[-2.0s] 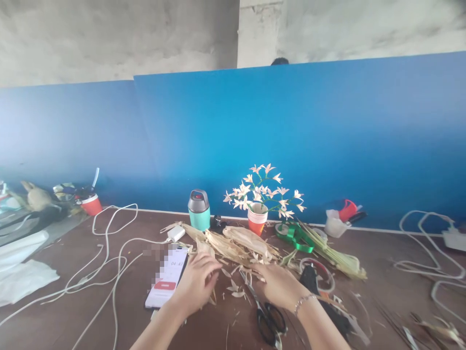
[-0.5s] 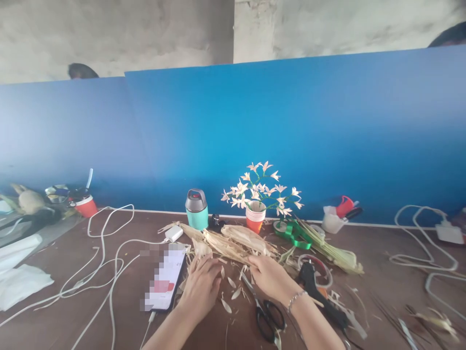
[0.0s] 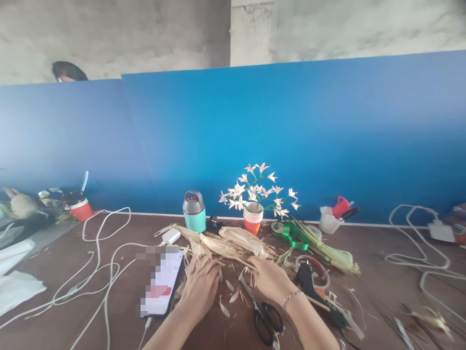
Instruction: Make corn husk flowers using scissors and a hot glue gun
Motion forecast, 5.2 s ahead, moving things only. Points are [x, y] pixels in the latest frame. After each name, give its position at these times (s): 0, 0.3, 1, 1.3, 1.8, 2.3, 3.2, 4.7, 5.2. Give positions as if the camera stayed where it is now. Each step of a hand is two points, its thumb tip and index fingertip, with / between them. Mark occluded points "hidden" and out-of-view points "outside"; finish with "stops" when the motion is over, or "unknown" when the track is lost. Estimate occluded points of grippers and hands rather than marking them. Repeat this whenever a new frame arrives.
long thin wooden stick: hidden hidden [306, 298] [306, 298] [242, 276] [241, 274] [271, 289] [281, 276] [286, 281]
left hand: [214, 275]/[223, 271] [216, 276]/[224, 270] [224, 265]/[227, 267] [223, 258]/[223, 271] [233, 264]/[233, 260] [231, 258]/[234, 265] [227, 258]/[227, 267] [218, 276]/[223, 283] [217, 280]/[221, 287]
right hand: [258, 271]/[248, 264] [260, 266]/[252, 267] [255, 269]/[249, 275] [256, 268]/[250, 272] unknown

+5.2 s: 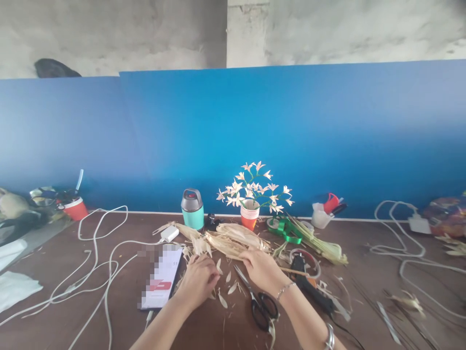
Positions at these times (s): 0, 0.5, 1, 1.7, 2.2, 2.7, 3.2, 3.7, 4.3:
long thin wooden stick: [281, 269] hidden hidden [253, 300] stops
left hand: [215, 274]/[219, 280] [205, 269]/[216, 272] [205, 257]/[212, 258] [211, 261]/[220, 255] [243, 303]/[236, 308] [237, 294]/[231, 304] [234, 310]/[231, 312] [220, 301]/[223, 305] [205, 256]/[212, 256]
right hand: [248, 259]/[239, 262] [252, 266]/[246, 268] [251, 270]/[245, 274] [265, 261]/[260, 266] [264, 260]/[261, 263] [269, 248]/[261, 246] [219, 239]/[217, 244] [196, 246]/[195, 250] [209, 231]/[206, 234]

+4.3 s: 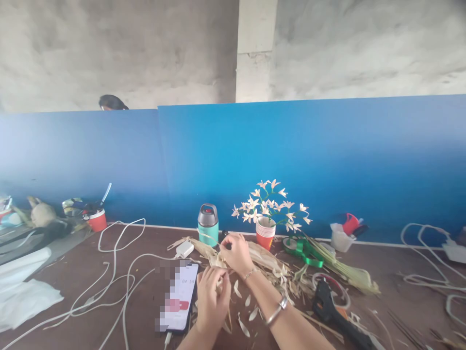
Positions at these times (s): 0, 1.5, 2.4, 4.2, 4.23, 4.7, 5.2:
thin corn husk strip: [221, 247] [238, 280] [273, 243] [244, 265] [244, 265] [246, 265] [240, 269]
left hand: [225, 275]/[231, 275] [232, 282]/[236, 292] [221, 268]/[223, 283] [239, 275]/[240, 291] [239, 276]/[240, 291] [244, 281]/[241, 292] [234, 278]/[234, 292]
right hand: [226, 248]/[223, 251] [245, 282]/[239, 283] [275, 257]/[278, 265] [250, 256]/[246, 267] [247, 261]/[245, 273] [239, 263]/[252, 276] unknown

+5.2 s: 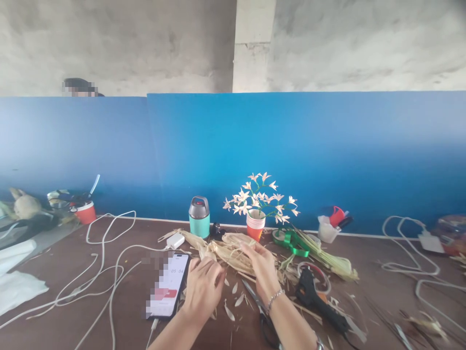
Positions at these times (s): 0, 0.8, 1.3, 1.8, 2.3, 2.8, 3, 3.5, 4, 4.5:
thin corn husk strip: [228, 258] [219, 265] [224, 267] [234, 254] [225, 265] [226, 262] [227, 261] [220, 263] [227, 261] [229, 266]
left hand: [221, 266]/[222, 280] [221, 259]/[223, 267] [222, 272]/[223, 277] [224, 273]/[230, 272] [222, 269]/[222, 274] [222, 266]/[221, 271] [222, 268]/[225, 271] [223, 262]/[222, 266] [223, 264]/[223, 267] [226, 264]/[225, 271]

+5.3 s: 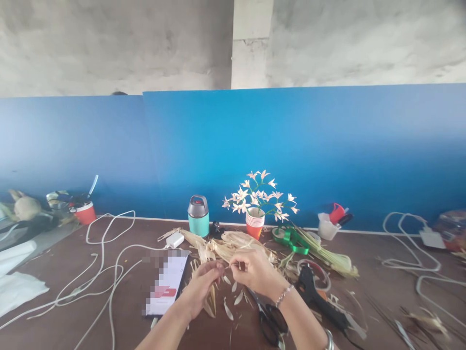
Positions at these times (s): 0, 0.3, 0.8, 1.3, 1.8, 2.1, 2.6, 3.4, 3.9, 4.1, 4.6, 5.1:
thin corn husk strip: [228, 265] [230, 264] [231, 264] [230, 266] [232, 267] [233, 264] [230, 266] [230, 262] [236, 256] [237, 254] [235, 261] [235, 261]
left hand: [225, 266]/[225, 271] [224, 267]/[224, 269] [229, 269]/[231, 274] [230, 275]/[232, 269] [228, 272]/[232, 273] [226, 271]/[230, 269] [223, 268]/[226, 273] [223, 266]/[226, 274] [227, 273]/[232, 265] [225, 271]/[231, 271] [228, 273]/[228, 278] [227, 272]/[227, 280]
right hand: [236, 268]/[231, 275] [236, 260]/[236, 273] [233, 263]/[234, 277] [233, 270]/[234, 286] [238, 269]/[240, 283] [239, 265]/[243, 280] [237, 266]/[225, 258] [236, 264]/[228, 267] [236, 265]/[231, 272] [234, 266]/[230, 273] [236, 268]/[231, 275] [238, 271]/[231, 276]

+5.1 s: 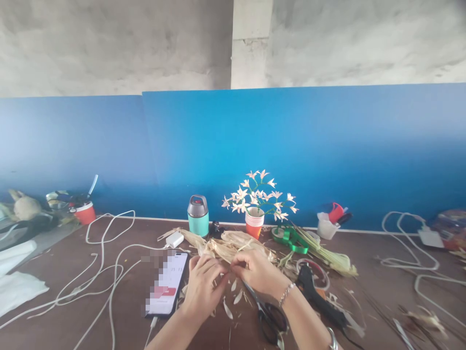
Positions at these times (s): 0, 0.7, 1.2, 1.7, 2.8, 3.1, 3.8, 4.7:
thin corn husk strip: [234, 261] [228, 262] [226, 257] [228, 261] [231, 263] [235, 263] [240, 257] [237, 259]
left hand: [226, 271]/[227, 279] [222, 262]/[223, 268] [221, 257]/[222, 264] [228, 263]/[228, 276] [231, 265]/[235, 270] [237, 264]/[239, 267] [241, 264]/[243, 274] [235, 270]/[239, 277]
right hand: [238, 270]/[231, 276] [229, 267]/[229, 275] [231, 259]/[227, 259] [230, 259]/[227, 267] [233, 257]/[232, 265] [238, 257]/[237, 263] [243, 250]/[244, 262] [238, 249]/[238, 254]

